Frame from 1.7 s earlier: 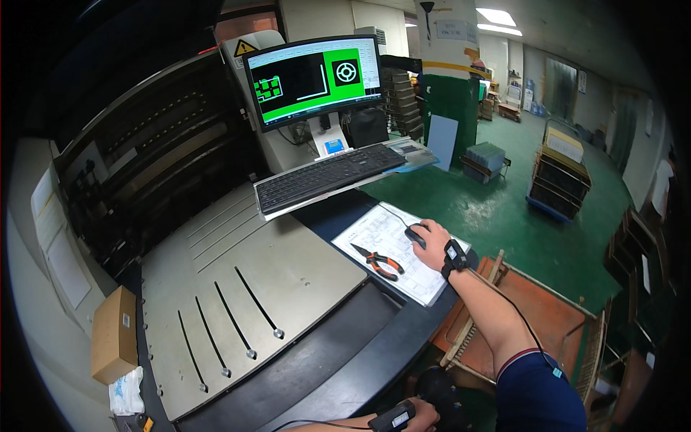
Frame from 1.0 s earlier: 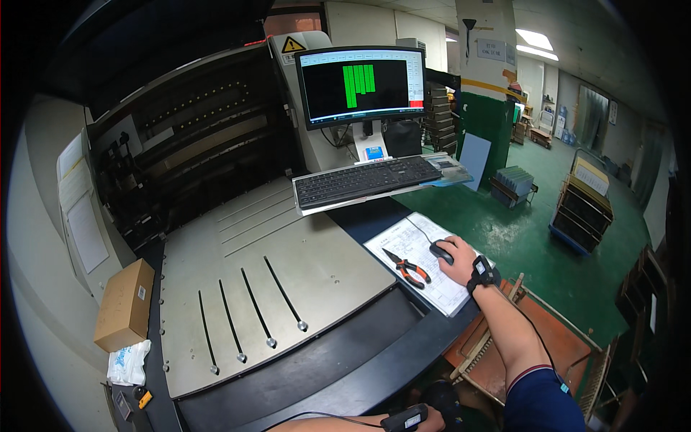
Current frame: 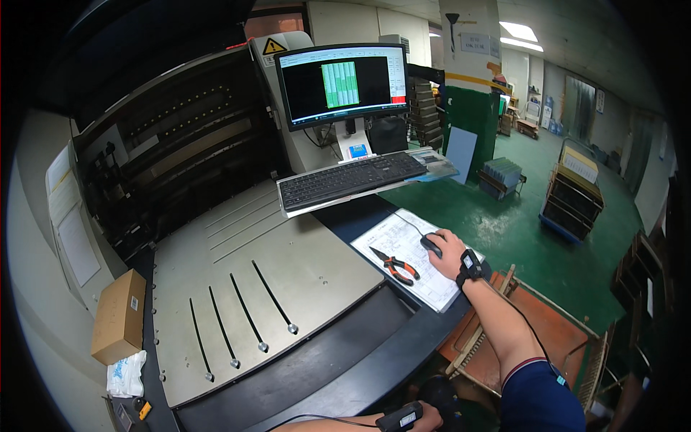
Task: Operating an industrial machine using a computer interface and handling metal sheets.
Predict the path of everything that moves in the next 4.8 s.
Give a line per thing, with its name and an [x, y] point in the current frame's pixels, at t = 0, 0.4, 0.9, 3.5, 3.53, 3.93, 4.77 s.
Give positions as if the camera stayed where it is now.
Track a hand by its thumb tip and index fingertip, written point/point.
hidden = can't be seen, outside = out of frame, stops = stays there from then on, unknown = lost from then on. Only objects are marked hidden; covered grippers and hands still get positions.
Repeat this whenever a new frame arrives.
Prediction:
black wired computer mouse: [432, 244] [418, 244] stops
right hand: [432, 254]/[430, 238] [419, 253]/[416, 238] [419, 256]/[415, 241] [417, 258]/[414, 243] [416, 259]/[413, 243] [416, 256]/[413, 240] [416, 254]/[412, 238]

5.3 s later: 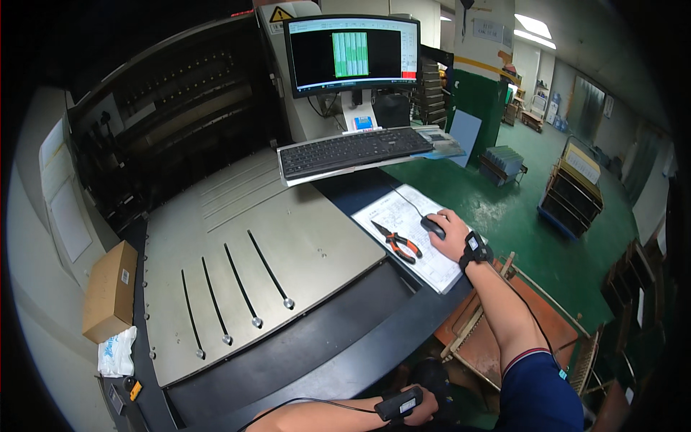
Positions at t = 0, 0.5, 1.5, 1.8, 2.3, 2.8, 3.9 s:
black wired computer mouse: [434, 226] [432, 224] [415, 224] [412, 221] [434, 225] [452, 227] [416, 224]
left hand: [423, 419]/[418, 415] [423, 417]/[417, 412] [391, 423]/[390, 418] [388, 420]/[388, 414] [422, 416]/[417, 412] [413, 412]/[412, 406] [388, 420]/[391, 415]
right hand: [431, 234]/[429, 218] [431, 234]/[429, 218] [415, 233]/[411, 218] [412, 231]/[408, 215] [433, 235]/[430, 220] [452, 235]/[450, 220] [410, 232]/[406, 216]

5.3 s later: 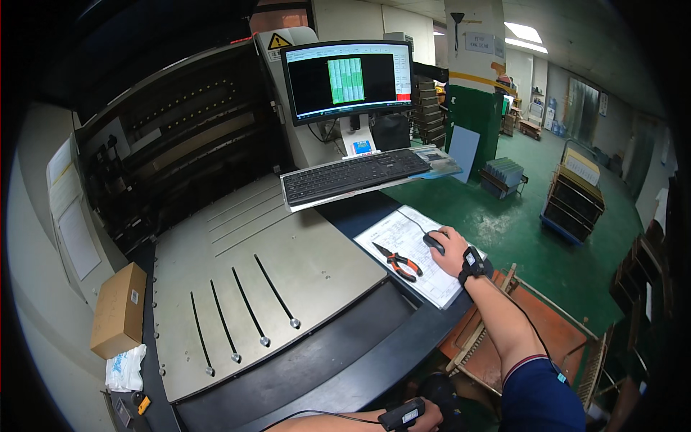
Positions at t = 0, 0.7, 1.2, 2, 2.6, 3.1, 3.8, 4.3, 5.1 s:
black wired computer mouse: [434, 242] [441, 242] [432, 240] [415, 237] [444, 241] [457, 243] [441, 242] stops
left hand: outside/[416, 431] [439, 426]/[427, 428] [404, 431]/[403, 428] outside/[399, 431] [397, 431]/outside outside/[421, 431] unknown
right hand: [444, 251]/[443, 235] [440, 250]/[438, 234] [438, 249]/[435, 234] [415, 245]/[411, 230] [443, 249]/[441, 235] [457, 250]/[457, 232] [443, 250]/[443, 233] stops

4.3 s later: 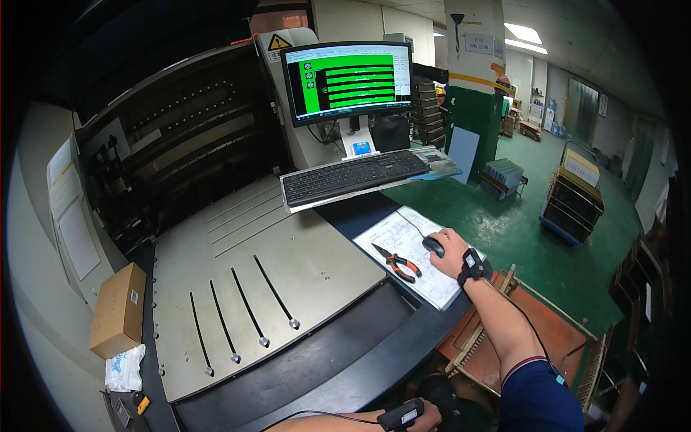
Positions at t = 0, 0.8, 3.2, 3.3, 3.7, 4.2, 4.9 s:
left hand: [393, 431]/[395, 431] outside/[401, 429] outside/[399, 431] [398, 431]/[398, 429] [432, 428]/[423, 430] stops

